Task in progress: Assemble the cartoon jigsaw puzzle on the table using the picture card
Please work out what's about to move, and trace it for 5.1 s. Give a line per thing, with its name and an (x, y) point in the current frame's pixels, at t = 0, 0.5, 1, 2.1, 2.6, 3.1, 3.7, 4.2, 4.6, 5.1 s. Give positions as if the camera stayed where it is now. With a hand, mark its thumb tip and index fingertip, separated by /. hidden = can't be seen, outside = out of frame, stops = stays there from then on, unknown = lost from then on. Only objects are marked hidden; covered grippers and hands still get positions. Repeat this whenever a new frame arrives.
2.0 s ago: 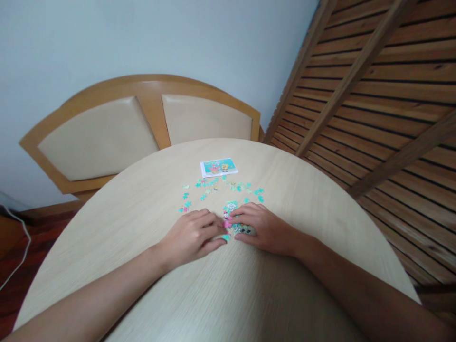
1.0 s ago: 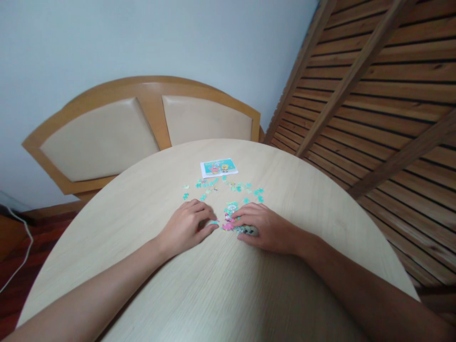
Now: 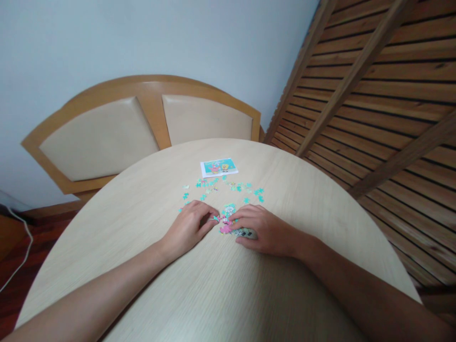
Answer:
teal and pink jigsaw piece: hidden hidden hidden (203, 214) (204, 207) (201, 206) hidden hidden hidden (211, 223)
left hand: (217, 221)/(219, 217) (217, 219)/(219, 216) (219, 222)/(219, 223) (200, 216)/(202, 215) (204, 206)/(207, 199) (201, 205)/(202, 201) (199, 204)/(206, 202) (208, 218)/(217, 212) (211, 223)/(215, 223) (211, 223)/(214, 223)
right hand: (238, 239)/(228, 231) (236, 244)/(225, 235) (234, 245)/(225, 235) (239, 234)/(233, 223) (234, 223)/(231, 217) (207, 189)/(202, 183) (207, 216)/(203, 206) (228, 217)/(222, 206) (232, 239)/(225, 215) (232, 238)/(223, 214)

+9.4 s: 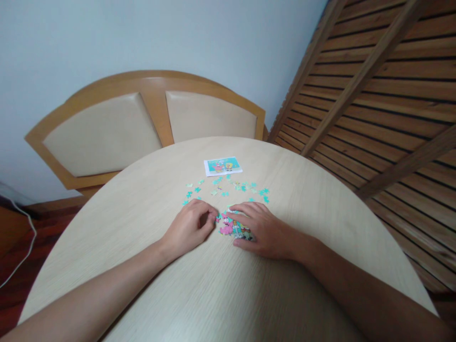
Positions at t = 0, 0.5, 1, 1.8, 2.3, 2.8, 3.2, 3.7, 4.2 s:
left hand: (215, 216)/(217, 219) (216, 217)/(223, 220) (214, 215)/(223, 215) (216, 217)/(220, 219) (216, 220)/(218, 224) (214, 226)/(215, 224) (217, 222)/(218, 223) (218, 223)/(218, 224) (205, 211)/(204, 202)

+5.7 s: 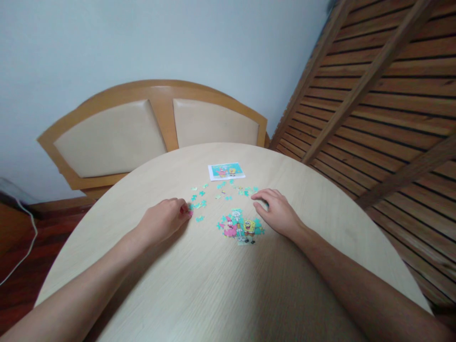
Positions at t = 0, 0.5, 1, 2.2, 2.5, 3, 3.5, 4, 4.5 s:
pink jigsaw piece: (190, 212) (207, 213) (224, 224) stops
left hand: (188, 213)/(185, 215) (203, 213)/(201, 215) (223, 224)/(223, 229) (227, 225)/(226, 231) (227, 225)/(227, 228) (224, 225)/(226, 227) (225, 224)/(226, 229) (227, 225)/(227, 227) (227, 226)/(232, 228)
right hand: (256, 202)/(252, 200) (239, 226)/(233, 217) (238, 234)/(229, 225) stops

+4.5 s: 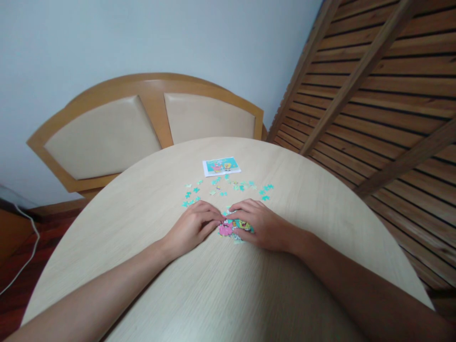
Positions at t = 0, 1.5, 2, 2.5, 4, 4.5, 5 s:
left hand: (222, 222)/(227, 224) (215, 227)/(215, 225) (220, 228)/(219, 224) (220, 228)/(218, 226) (219, 218)/(218, 197) stops
right hand: (235, 230)/(225, 220) (233, 245)/(220, 227) (233, 246)/(218, 226) (234, 247)/(219, 227) (228, 231)/(222, 211) (224, 219)/(222, 198) (233, 201)/(234, 190)

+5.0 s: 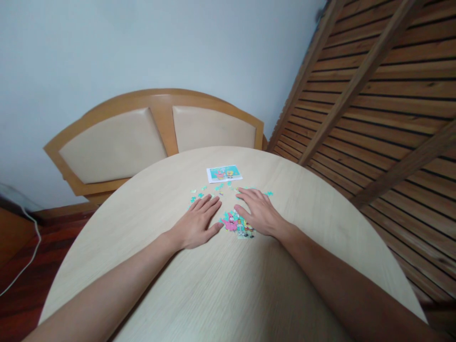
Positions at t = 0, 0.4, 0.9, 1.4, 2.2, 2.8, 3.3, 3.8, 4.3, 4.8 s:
yellow-green jigsaw piece: hidden hidden hidden hidden (223, 232) (223, 238) (239, 250) (237, 247) (238, 241) (238, 241)
left hand: (223, 225)/(222, 204) (223, 226)/(222, 204) (222, 224)/(222, 202) (223, 225)/(224, 202) (220, 235)/(226, 230) (218, 234)/(225, 236) (220, 241)/(228, 242) (221, 250)/(233, 246) (220, 254)/(234, 234) (220, 253)/(234, 235)
right hand: (235, 206)/(236, 197) (234, 208)/(231, 197) (226, 225)/(223, 211) (228, 229)/(226, 213) (235, 218)/(234, 207) (230, 249)/(228, 230) (242, 259)/(243, 251) (241, 251)/(239, 245) (241, 247)/(240, 239) (241, 246)/(241, 237)

